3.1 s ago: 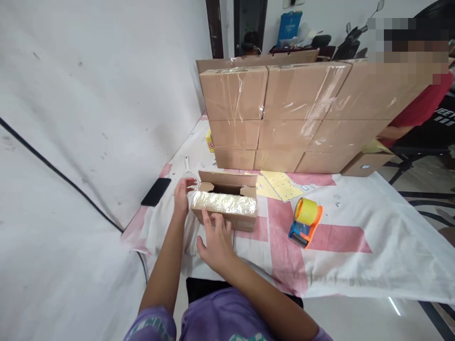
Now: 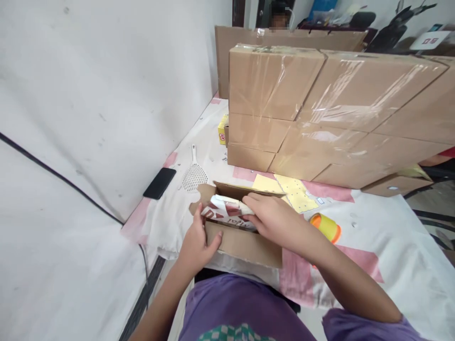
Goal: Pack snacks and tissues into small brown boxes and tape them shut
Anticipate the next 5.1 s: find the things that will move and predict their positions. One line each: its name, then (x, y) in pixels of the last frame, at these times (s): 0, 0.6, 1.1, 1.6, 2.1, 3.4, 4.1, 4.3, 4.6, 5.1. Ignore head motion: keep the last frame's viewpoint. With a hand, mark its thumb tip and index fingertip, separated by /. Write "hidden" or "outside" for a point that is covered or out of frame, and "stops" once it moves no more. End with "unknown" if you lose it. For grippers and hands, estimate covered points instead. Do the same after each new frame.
small brown box with glossy taped flaps: (242, 227) (248, 224) (252, 213) (249, 210) stops
white and brown snack pouch: (229, 210) (248, 218) hidden hidden hidden hidden hidden hidden hidden hidden
orange and blue tape dispenser with yellow roll: (325, 228) (325, 228) (325, 228) (317, 240) (309, 262) (330, 253) (323, 245) stops
left hand: (218, 230)/(201, 203) (227, 261)/(216, 214) (231, 217)/(237, 204) (242, 225)/(247, 207) (305, 281)/(304, 274) (269, 250)/(271, 250) (252, 247)/(247, 227) (228, 233)/(227, 219) (245, 229)/(252, 221) (243, 228)/(251, 224)
right hand: (252, 213)/(251, 216) (276, 205)/(269, 197) (283, 215)/(269, 210) (323, 234)/(315, 232) (333, 262)/(305, 255) (356, 250)/(338, 262) (288, 244)/(289, 252) (278, 221)/(284, 230) (248, 202)/(253, 199) (334, 203)/(327, 198)

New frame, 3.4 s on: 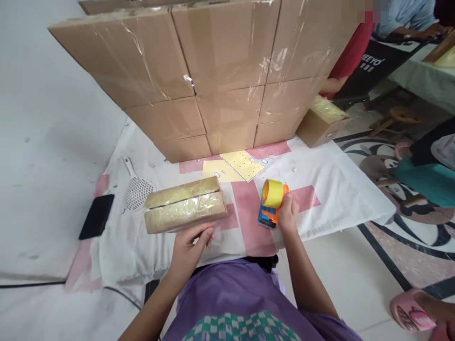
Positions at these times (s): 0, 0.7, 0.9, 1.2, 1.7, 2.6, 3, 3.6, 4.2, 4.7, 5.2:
small brown box with glossy taped flaps: (185, 206) (185, 206) (185, 206) (182, 204) (185, 202) (186, 201) (186, 200) (187, 203) (186, 203) (295, 150) (320, 126)
left hand: (212, 229)/(217, 227) (195, 234)/(191, 217) (160, 235)/(154, 222) (186, 220)/(190, 210) (187, 220)/(190, 213) (184, 222)/(188, 214) (184, 227)/(188, 214) (183, 225)/(188, 212) (151, 222)/(153, 214) (269, 127)/(267, 120) (319, 139)/(312, 135)
right hand: (286, 191)/(280, 207) (205, 219)/(206, 226) (188, 203)/(195, 209) (185, 194)/(188, 188) (271, 159)/(266, 156) (227, 195)/(226, 188) (224, 198)/(224, 197) (227, 202)/(221, 195) (212, 224)/(221, 189) (302, 199)/(376, 171) (315, 136)/(353, 128)

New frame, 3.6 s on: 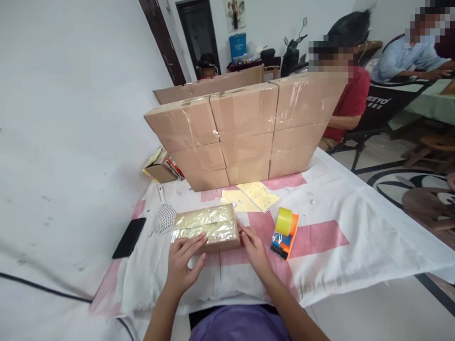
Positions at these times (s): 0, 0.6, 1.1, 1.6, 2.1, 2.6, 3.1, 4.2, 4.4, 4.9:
small brown box with glossy taped flaps: (206, 230) (204, 231) (305, 184) (333, 160) (328, 158) stops
small brown box with printed flaps: (161, 168) (161, 168) (161, 168) (161, 168) (161, 168) (155, 165) (160, 164) (205, 246) (212, 245) (216, 250)
yellow snack carton: (149, 167) (149, 167) (149, 167) (149, 167) (149, 167) (142, 170) (148, 165) (218, 214) stops
left hand: (201, 252)/(207, 239) (175, 246)/(176, 239) (275, 166)/(275, 160) (330, 173)/(324, 169) (167, 224)/(167, 227) (141, 172)/(139, 172) (151, 166)/(153, 166) unknown
right hand: (242, 232)/(237, 225) (228, 254)/(237, 219) (317, 232)/(389, 206) (328, 169)/(367, 161) (293, 170)/(299, 160) (159, 174)/(164, 162) (159, 173)/(166, 161) (178, 291)/(178, 268) (182, 293)/(181, 279) (241, 216)/(240, 212)

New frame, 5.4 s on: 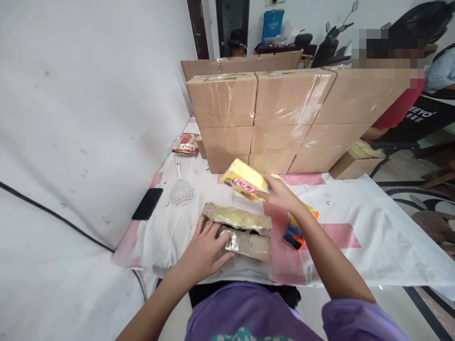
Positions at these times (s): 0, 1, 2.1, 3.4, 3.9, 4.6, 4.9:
orange and blue tape dispenser with yellow roll: (299, 230) (299, 230) (299, 230) (302, 230) (300, 235) (308, 226) (300, 229)
small brown box with printed flaps: (237, 233) (243, 241) (242, 227) (237, 210) stops
yellow snack carton: (245, 180) (246, 217) (241, 224) hidden hidden hidden hidden
left hand: (231, 250)/(228, 240) (225, 263)/(233, 244) (221, 228)/(223, 215) (248, 227)/(242, 211) (286, 251)/(286, 247) (297, 261)/(294, 279) (296, 264)/(290, 274)
right hand: (254, 193)/(254, 182) (266, 228)/(258, 214) (272, 205)/(267, 196) (300, 225)/(301, 223) (314, 241)/(298, 239) (335, 219)/(319, 223) (328, 222)/(315, 228)

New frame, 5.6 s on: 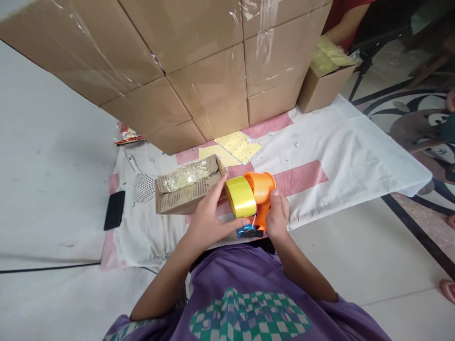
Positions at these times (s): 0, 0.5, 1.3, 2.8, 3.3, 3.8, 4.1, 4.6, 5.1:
orange and blue tape dispenser with yellow roll: (250, 202) (243, 211) (250, 190) (257, 202) (301, 205) (257, 162) stops
left hand: (248, 221)/(227, 174) (250, 223)/(236, 178) (239, 212)/(243, 214) (242, 234)/(243, 240) (218, 234)/(219, 241) (189, 210)/(193, 217) (195, 215)/(200, 224) (172, 218)/(173, 213) (189, 206)/(189, 199)
right hand: (275, 190)/(260, 200) (255, 206)/(236, 210) (254, 189)/(244, 191) (280, 190)/(262, 188) (329, 194)/(316, 197) (271, 155)/(276, 154) (185, 208)/(185, 211) (174, 178)/(179, 184) (186, 182)/(189, 187)

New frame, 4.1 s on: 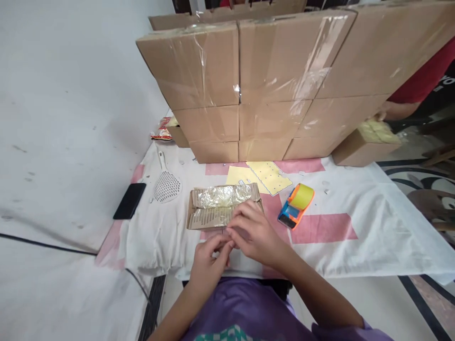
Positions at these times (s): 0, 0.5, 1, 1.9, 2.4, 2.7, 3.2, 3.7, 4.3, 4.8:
left hand: (233, 241)/(232, 250) (207, 235)/(206, 230) (227, 227)/(225, 219) (229, 222)/(230, 213) (229, 223)/(229, 213) (228, 225)/(229, 214) (223, 225)/(227, 214) (215, 230)/(224, 218) (176, 217)/(174, 207) (191, 219)/(191, 208)
right hand: (231, 231)/(230, 234) (231, 199)/(234, 206) (225, 201)/(228, 206) (229, 194)/(231, 200) (275, 161)/(273, 160) (301, 171)/(297, 172) (304, 171)/(302, 172) (264, 217)/(259, 218) (261, 220)/(254, 219) (257, 224)/(247, 213)

